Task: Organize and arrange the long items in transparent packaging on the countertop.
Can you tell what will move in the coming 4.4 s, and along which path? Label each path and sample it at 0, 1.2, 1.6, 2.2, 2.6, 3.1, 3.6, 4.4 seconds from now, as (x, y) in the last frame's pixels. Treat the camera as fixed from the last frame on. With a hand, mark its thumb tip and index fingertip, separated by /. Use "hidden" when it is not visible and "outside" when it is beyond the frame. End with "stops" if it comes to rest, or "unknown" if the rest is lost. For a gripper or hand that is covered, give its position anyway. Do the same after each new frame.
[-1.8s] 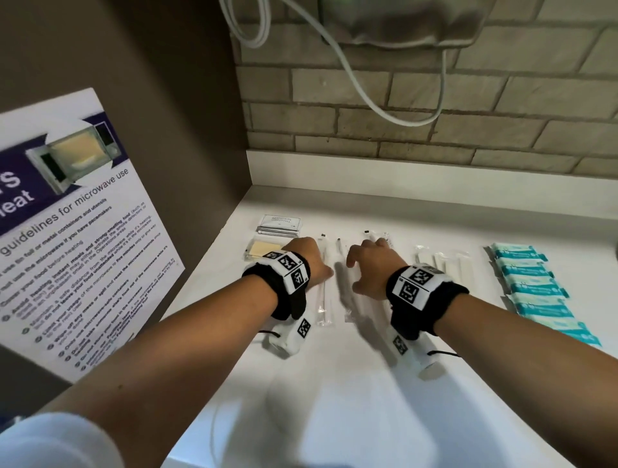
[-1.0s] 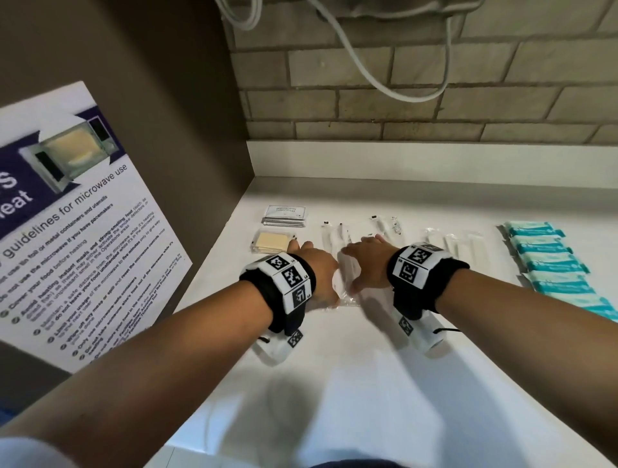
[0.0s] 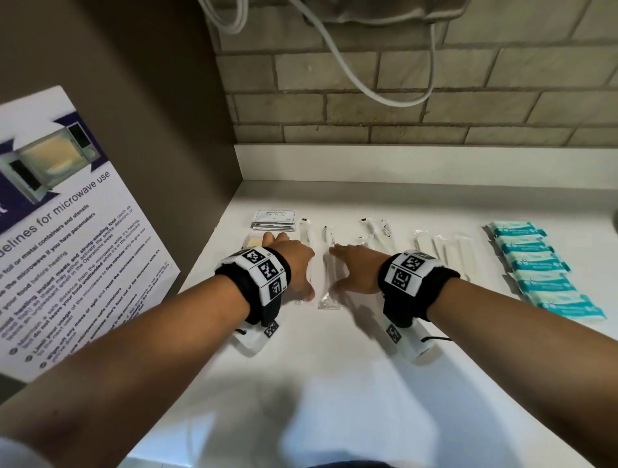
toothbrush in clear wrapper: (328, 267) (332, 235) stops
toothbrush in clear wrapper: (361, 241) (353, 265) (348, 238) stops
toothbrush in clear wrapper: (371, 234) (401, 269) (405, 267) (399, 267) stops
toothbrush in clear wrapper: (387, 235) (387, 235) (390, 241) (398, 259) (399, 268) (390, 265) (391, 253) (391, 237)
left hand: (317, 292)/(306, 269) (358, 292)/(356, 269) (391, 286)/(390, 262) (398, 295)/(381, 274) (394, 295)/(382, 266) (395, 295)/(384, 266) (391, 296)/(384, 260) (370, 283)/(363, 248)
right hand: (331, 285)/(332, 244) (382, 297)/(379, 280) (390, 258)/(396, 254) (413, 269)/(418, 268) (418, 274)/(419, 278) (392, 276)/(396, 242) (394, 298)/(397, 267) (379, 282)/(371, 246)

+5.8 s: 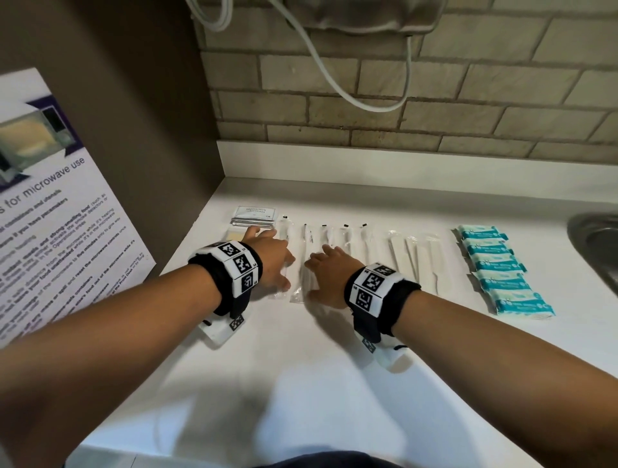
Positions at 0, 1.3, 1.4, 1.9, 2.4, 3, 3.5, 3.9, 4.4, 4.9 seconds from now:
white comb in clear wrapper: (400, 256) (400, 256) (404, 243) (409, 254) (410, 220) (400, 231) (392, 274) (402, 268) (394, 268) (394, 268)
white comb in clear wrapper: (425, 264) (448, 257) (454, 260) (463, 259) (444, 247) (433, 243) (435, 253) stops
left hand: (294, 283)/(292, 260) (423, 297)/(408, 282) (422, 296)/(408, 284) (424, 290)/(420, 273) (417, 203)/(413, 207) (410, 194)/(411, 187) (391, 233)/(390, 217) (415, 299)/(393, 281) (402, 305)/(371, 286) (396, 303)/(367, 286)
right hand: (306, 292)/(307, 263) (429, 296)/(428, 284) (440, 298)/(435, 287) (445, 292)/(444, 286) (425, 268)/(425, 258) (414, 280)/(422, 274) (432, 285)/(430, 275) (422, 290)/(412, 281) (413, 297)/(410, 296) (412, 295)/(410, 292)

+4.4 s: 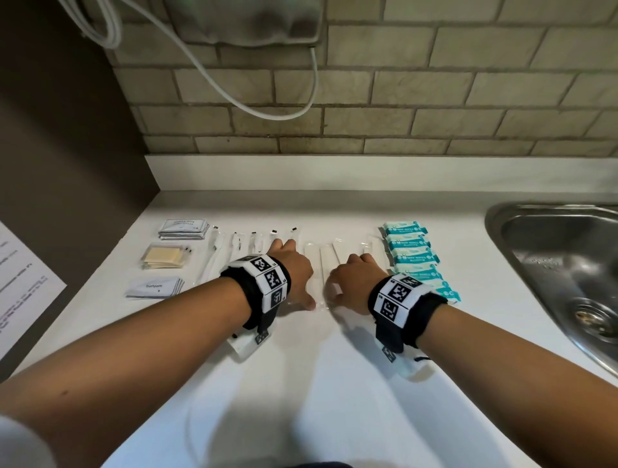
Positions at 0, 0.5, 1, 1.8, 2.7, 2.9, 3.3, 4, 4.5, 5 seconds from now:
white comb in clear wrapper: (328, 265) (326, 263) hidden hidden hidden hidden (368, 263) (354, 270) stops
white comb in clear wrapper: (342, 254) (341, 253) (355, 272) (346, 262) (357, 267) (360, 268) (365, 269) (363, 260) (348, 264) (346, 259)
white comb in clear wrapper: (367, 248) (367, 248) (369, 268) (367, 249) (378, 267) (379, 260) (388, 256) (380, 248) stops
left hand: (319, 305)/(292, 289) (315, 304)/(290, 289) (350, 274)/(356, 276) (349, 292)/(334, 281) (373, 290)/(363, 271) (372, 299)/(363, 279) (356, 299)/(348, 285) (354, 295)/(338, 281) (341, 287)/(327, 268) (337, 296)/(318, 282)
right hand: (330, 296)/(330, 295) (329, 294)/(331, 291) (372, 280)/(368, 274) (351, 291)/(353, 274) (377, 293)/(376, 282) (374, 290)/(370, 269) (380, 290)/(378, 277) (362, 289)/(363, 279) (351, 285)/(347, 275) (348, 288)/(347, 281)

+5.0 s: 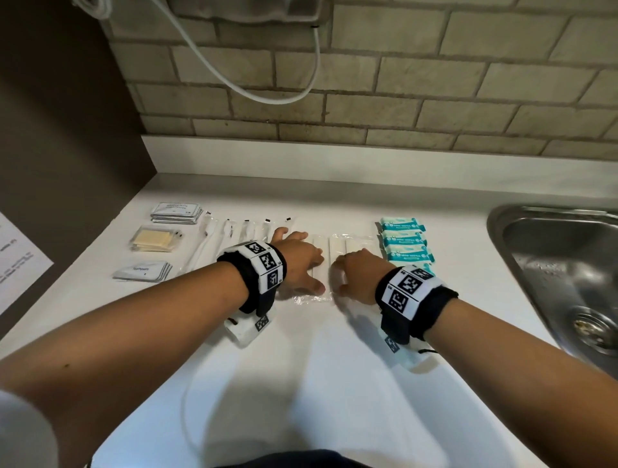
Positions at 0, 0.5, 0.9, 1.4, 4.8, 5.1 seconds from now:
white comb in clear wrapper: (337, 253) (320, 262) (318, 262) (345, 261) stops
left hand: (325, 290)/(307, 274) (311, 290)/(294, 270) (305, 290)/(290, 272) (348, 285)/(332, 268) unknown
right hand: (337, 282)/(336, 275) (322, 281)/(322, 279) (322, 284)/(321, 280) (366, 275)/(361, 255) unknown

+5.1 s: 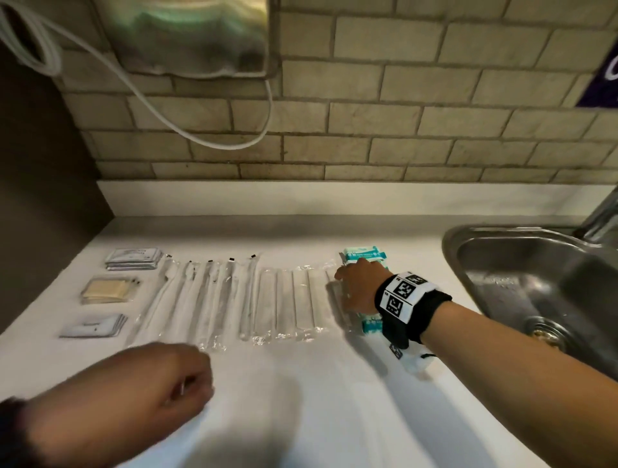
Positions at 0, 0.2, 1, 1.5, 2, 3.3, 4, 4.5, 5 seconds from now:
white comb in clear wrapper: (321, 298) (321, 298) (336, 285) (336, 284) (322, 297) (320, 295) hidden hidden hidden

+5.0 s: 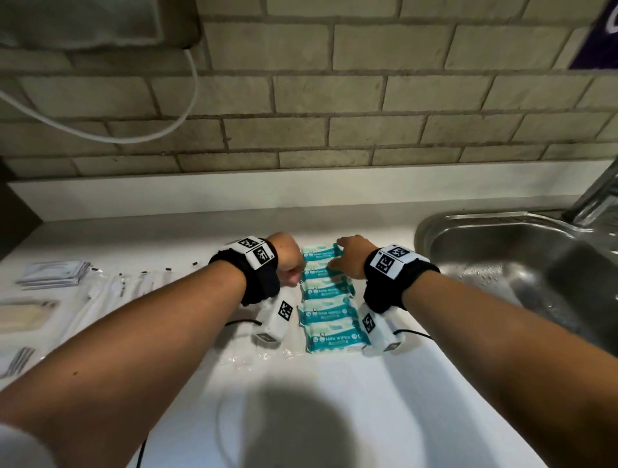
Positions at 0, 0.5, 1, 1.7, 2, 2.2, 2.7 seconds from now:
left hand: (300, 266)/(302, 267) (307, 273)/(307, 242) (309, 270)/(305, 250) (308, 321)/(307, 311) (314, 315)/(312, 299) (314, 315)/(313, 304) (310, 316)/(311, 308)
right hand: (329, 261)/(340, 248) (334, 271)/(338, 256) (331, 273)/(336, 253) (338, 326)/(355, 311) (336, 331)/(348, 313) (336, 329)/(348, 310) (332, 328)/(344, 303)

